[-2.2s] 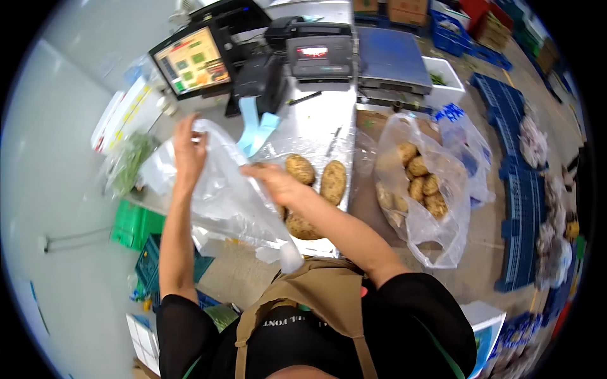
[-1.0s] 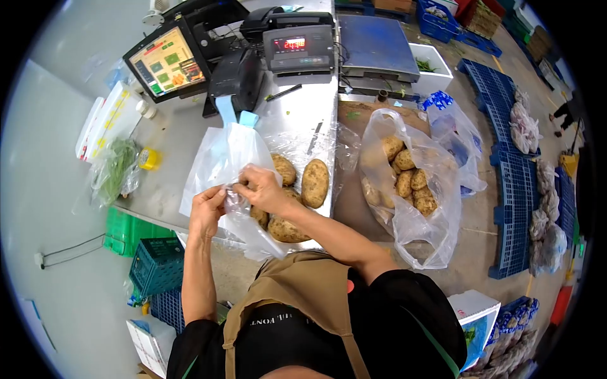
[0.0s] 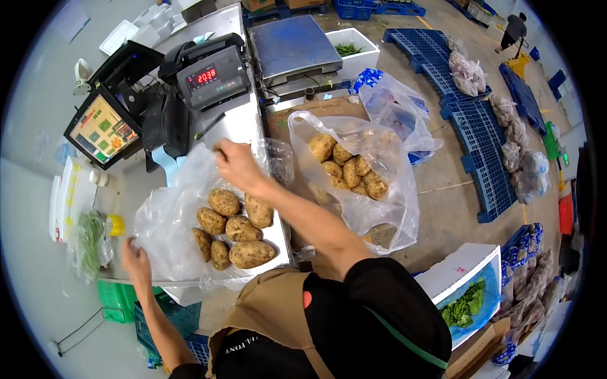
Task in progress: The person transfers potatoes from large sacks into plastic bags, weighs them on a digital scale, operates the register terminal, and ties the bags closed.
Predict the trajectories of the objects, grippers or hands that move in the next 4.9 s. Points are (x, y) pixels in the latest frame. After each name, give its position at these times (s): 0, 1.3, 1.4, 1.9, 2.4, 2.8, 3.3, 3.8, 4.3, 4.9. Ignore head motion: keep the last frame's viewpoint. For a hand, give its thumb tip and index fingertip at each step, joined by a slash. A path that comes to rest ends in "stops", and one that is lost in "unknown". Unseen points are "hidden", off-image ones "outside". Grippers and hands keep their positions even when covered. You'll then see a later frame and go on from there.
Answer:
clear plastic bag: (178, 218) (214, 218) (215, 218) (209, 218) (186, 238) (179, 231) (174, 220) (174, 220) (174, 220) (168, 231)
large translucent sack of potatoes: (356, 175) (356, 175) (356, 175) (356, 175) (356, 175) (356, 175) (352, 175) (348, 181) (339, 178) (339, 178)
large yellow oblong potato: hidden (312, 151) (325, 158) (243, 240) (183, 220) (148, 211) stops
large mottled brown potato: hidden hidden hidden hidden hidden hidden (357, 192) (356, 194) (347, 187) (202, 245)
left hand: (138, 249)/(132, 242) (170, 257)/(174, 254) (165, 254)/(170, 251) (161, 237)/(160, 236) (151, 265)/(155, 256) (171, 246)/(171, 239) (343, 213)/(348, 211) (317, 236)/(317, 230) (246, 219)/(243, 199) (199, 246)/(178, 240)
right hand: (217, 160)/(213, 155) (315, 165)/(318, 145) (327, 159)/(328, 143) (207, 233)/(202, 236) (169, 212)/(173, 224) (300, 195)/(306, 161) (332, 247)/(327, 238) (351, 215)/(364, 193) (347, 201)/(368, 184) (224, 236)/(227, 219)

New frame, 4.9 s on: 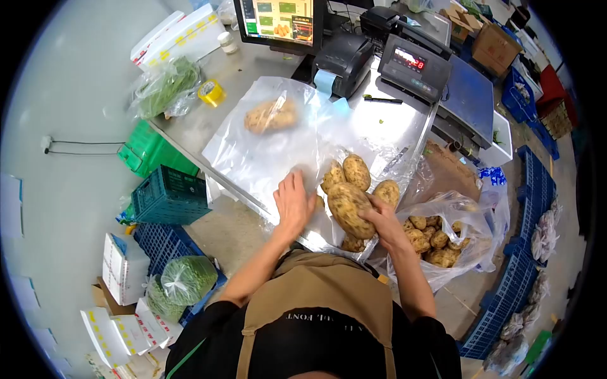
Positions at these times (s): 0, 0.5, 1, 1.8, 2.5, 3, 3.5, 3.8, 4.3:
clear plastic bag: (280, 147) (273, 139) (265, 136) (325, 162) (353, 139) stops
large translucent sack of potatoes: (444, 239) (444, 239) (444, 239) (440, 241) (485, 236) (476, 238) (476, 240) (463, 244) (461, 242)
large mottled brown potato: (351, 209) (320, 198) (281, 152) hidden hidden hidden hidden (234, 157) (234, 157)
large speckled oval potato: hidden hidden hidden hidden (497, 246) (469, 256) (487, 247) (460, 232) (328, 235)
left hand: (313, 193)/(300, 171) (252, 157)/(257, 155) (247, 171)/(258, 153) (389, 217)/(410, 214) (512, 177)/(514, 175) (480, 257)/(483, 260) (480, 251)/(502, 247) (463, 243)/(459, 217) (320, 211)/(339, 209)
right hand: (361, 212)/(362, 196) (333, 187)/(319, 178) (286, 139)/(275, 146) (446, 265)/(467, 274) (503, 287)/(498, 290) (499, 281)/(495, 281) (499, 281)/(495, 282) (490, 278)/(486, 279) (403, 197)/(417, 179)

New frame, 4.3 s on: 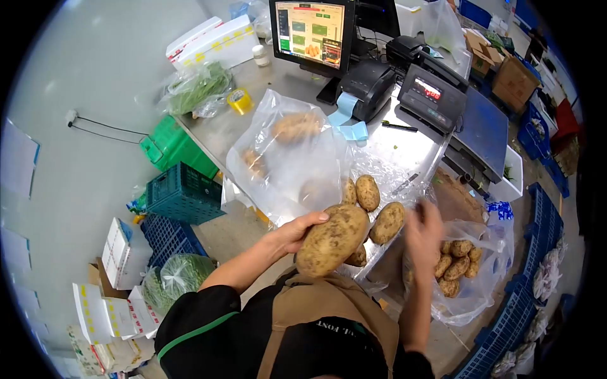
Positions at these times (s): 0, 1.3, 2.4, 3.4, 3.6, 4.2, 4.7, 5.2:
clear plastic bag: (294, 161) (275, 140) (332, 161) (320, 155) (320, 155) (320, 155) (287, 159) (282, 165)
large speckled oval potato: (332, 240) (282, 147) hidden hidden hidden hidden hidden hidden
large plump brown potato: hidden hidden (448, 278) (451, 270) (455, 267) (468, 272) (360, 231) (296, 155)
left hand: (327, 215)/(345, 219) (265, 132)/(280, 132) (376, 205)/(379, 198) (469, 247)/(472, 241) (480, 228)/(478, 227) (466, 219)/(466, 215) (295, 189)/(282, 167) (266, 164)/(256, 157)
right hand: (405, 212)/(420, 198) (309, 123)/(309, 123) (466, 257)/(464, 260) (478, 253)/(474, 251) (489, 259)/(483, 253) (483, 288)/(476, 273) (389, 251)/(379, 211) (301, 156)/(308, 143)

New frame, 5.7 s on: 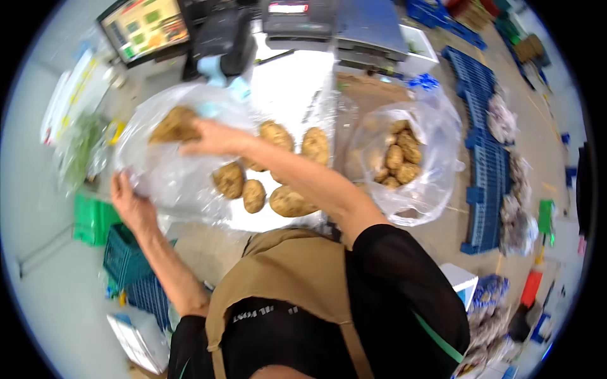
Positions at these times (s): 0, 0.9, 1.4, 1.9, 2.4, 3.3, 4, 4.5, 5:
large translucent sack of potatoes: (403, 161) (403, 161) (403, 149) (402, 139) (398, 138) (388, 146) (399, 150) (410, 137) (411, 144)
large plump brown potato: (176, 126) (198, 122) stops
large dirt-patched potato: hidden hidden hidden (383, 162) (394, 155) (199, 154) (201, 148) stops
left hand: (122, 173)/(125, 167) (374, 144)/(374, 130) (358, 118)/(362, 109) (366, 105)/(363, 79) (382, 101)/(377, 85) (394, 109)/(397, 96) (398, 96)/(396, 101) (396, 76)/(393, 82) (412, 113)/(408, 116)
right hand: (182, 155)/(183, 119) (382, 168)/(385, 160) (380, 164)/(385, 143) (371, 171)/(388, 146) (406, 168)/(398, 150) (197, 157)/(193, 144) (408, 226)/(405, 221) (435, 225)/(434, 216) (394, 172)/(390, 169)

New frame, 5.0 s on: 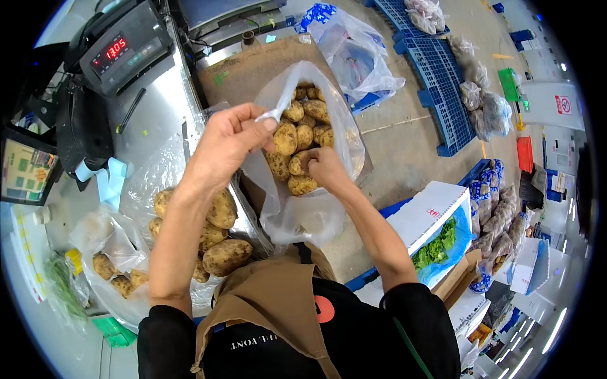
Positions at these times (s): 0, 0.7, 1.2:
large translucent sack of potatoes: (305, 147) (297, 157) (303, 164)
left hand: (275, 124)/(274, 125) (252, 128)/(254, 134) (245, 124)/(245, 130)
right hand: (311, 168)/(306, 165) (321, 170)/(321, 167) (311, 178)/(323, 160)

